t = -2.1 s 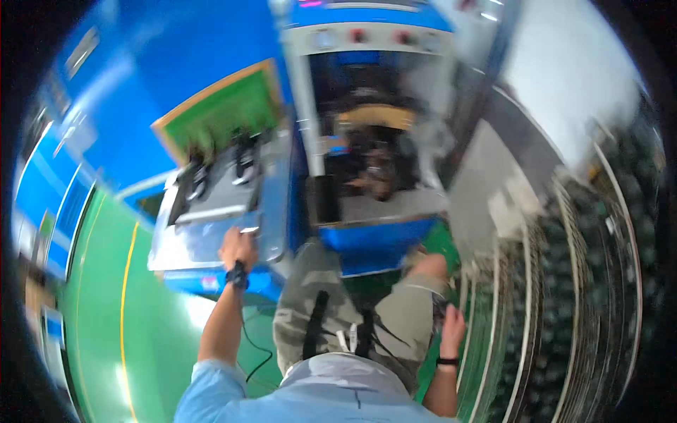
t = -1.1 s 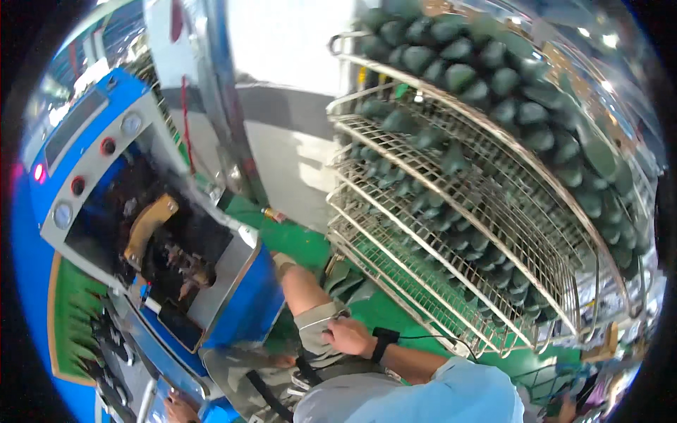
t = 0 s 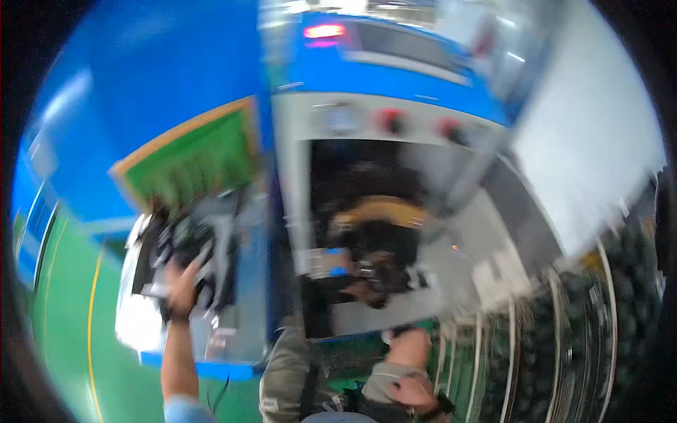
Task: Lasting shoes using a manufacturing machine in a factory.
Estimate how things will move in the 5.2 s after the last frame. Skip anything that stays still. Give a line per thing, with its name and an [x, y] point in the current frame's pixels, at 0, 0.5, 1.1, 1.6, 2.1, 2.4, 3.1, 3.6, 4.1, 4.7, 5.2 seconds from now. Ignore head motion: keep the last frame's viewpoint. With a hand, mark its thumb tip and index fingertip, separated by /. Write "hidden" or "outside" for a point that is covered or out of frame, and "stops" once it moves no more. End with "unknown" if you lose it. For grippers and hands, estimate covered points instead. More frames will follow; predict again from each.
black sneaker with white markings: [194, 250] [367, 366] [390, 410] [435, 301] [412, 259] [417, 257] [415, 347] [366, 398] [357, 385] stops
green shoe last: hidden hidden hidden hidden hidden hidden [401, 264] [395, 272] [492, 413] outside outside
left hand: [195, 267]/[197, 253] [326, 377]/[334, 371] [331, 407]/[338, 399] [362, 387]/[355, 391] [351, 375]/[345, 380] [352, 369]/[346, 374] [355, 371]/[382, 354] [356, 399]/[353, 383] [342, 373]/[333, 356] [337, 370]/[334, 363] [337, 367]/[334, 363]
right hand: [389, 387]/[399, 389] [350, 403]/[388, 339] [400, 402]/[390, 374] [441, 306]/[453, 247] [392, 239]/[402, 196] [394, 233]/[409, 193] [404, 375]/[407, 350] [387, 279]/[389, 255] outside/[492, 421] outside outside

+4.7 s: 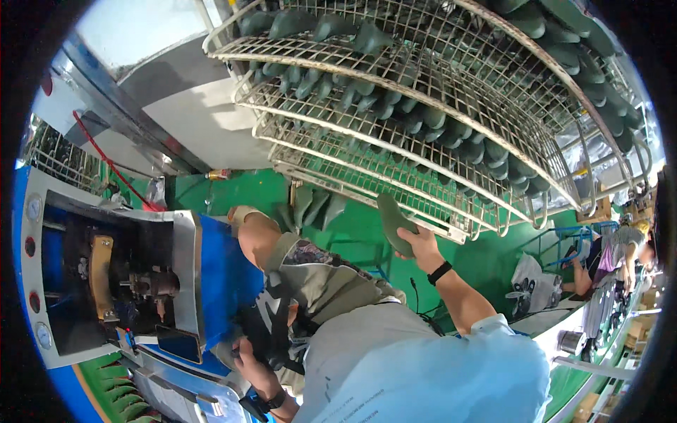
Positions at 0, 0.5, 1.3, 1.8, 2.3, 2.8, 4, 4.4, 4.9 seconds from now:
black sneaker with white markings: [270, 328] [269, 327] [283, 327] [294, 358] outside outside stops
black sneaker with white markings: outside outside outside outside outside outside [205, 288] [251, 317] [120, 277]
green shoe last: [397, 224] [381, 209] hidden hidden hidden hidden hidden hidden hidden
left hand: [241, 341]/[242, 335] [241, 338]/[242, 335] [251, 346]/[256, 343] [270, 405]/[266, 392] outside [169, 418]/outside [268, 346]/[272, 336] [262, 341]/[254, 331] [184, 324]/[198, 323]
right hand: [401, 228]/[400, 226] [386, 221]/[394, 208] [295, 140]/[307, 145] [299, 189]/[299, 190] [266, 236]/[262, 230] [297, 251]/[282, 233] [196, 268]/[192, 292] [234, 296]/[236, 303] [118, 280]/[90, 246]

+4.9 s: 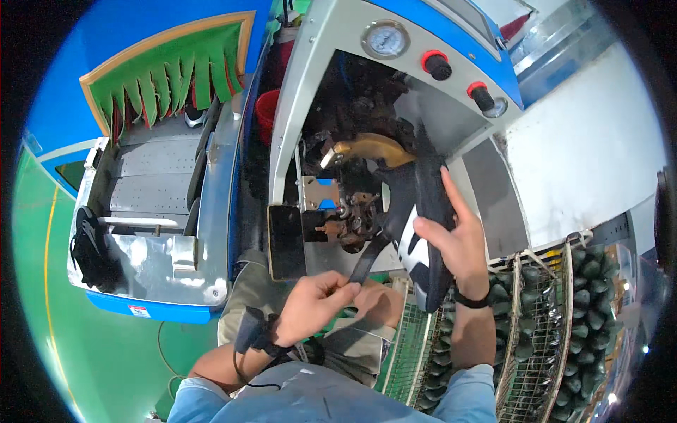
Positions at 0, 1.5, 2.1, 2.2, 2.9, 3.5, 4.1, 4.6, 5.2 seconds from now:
black sneaker with white markings: [93, 252] [93, 252] [93, 252] [93, 252] hidden hidden hidden [85, 260] [96, 385]
black sneaker with white markings: [420, 231] [365, 339] [351, 330] [351, 328] [309, 327] [319, 328] [346, 332] [116, 257] [109, 378]
green shoe last: hidden [392, 226] [392, 313] [390, 321] hidden hidden hidden hidden hidden
left hand: [355, 289]/[348, 297] [338, 304]/[353, 320] [307, 338]/[309, 324] [306, 339]/[309, 325] [277, 332]/[270, 329] [288, 341]/[279, 336] [305, 363]/[298, 352] [116, 304]/[105, 298] [118, 394]/[114, 395]
right hand: [417, 225]/[438, 177] [376, 375]/[386, 339] [393, 342]/[406, 315] [392, 347]/[402, 323] [417, 310]/[420, 315] [424, 311]/[428, 320] [412, 321]/[416, 325] [396, 317]/[391, 313] [364, 287]/[364, 279]

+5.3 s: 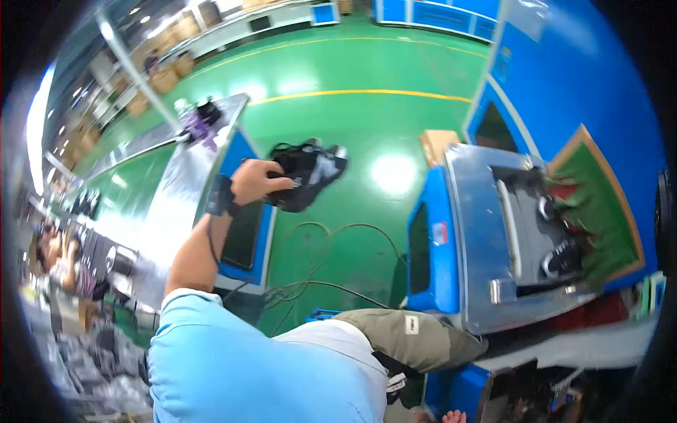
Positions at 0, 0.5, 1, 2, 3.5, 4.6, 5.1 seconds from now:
black sneaker with white markings: [296, 159] [141, 184] hidden hidden hidden hidden hidden
black sneaker with white markings: [313, 178] [143, 199] hidden hidden hidden hidden hidden
black sneaker with white markings: [563, 258] [563, 258] [556, 252] outside outside [442, 422] [419, 398]
left hand: [289, 184]/[279, 176] [245, 135]/[243, 129] [562, 263]/[555, 243] [454, 411]/[451, 400] [446, 420]/[439, 412] [446, 409]/[442, 408] [441, 367]/[447, 363]
right hand: [460, 417]/[461, 412] [438, 398]/[441, 393] outside outside unknown

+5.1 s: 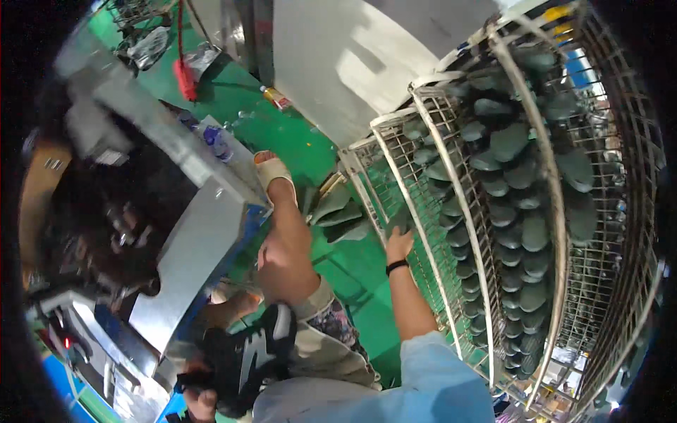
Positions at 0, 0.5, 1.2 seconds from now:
black sneaker with white markings: [245, 357] [245, 389] [124, 422]
left hand: [206, 392]/[200, 366] [180, 411]/[180, 400] outside
right hand: [395, 223]/[412, 223] [404, 201]/[413, 206] [366, 216]/[365, 201]

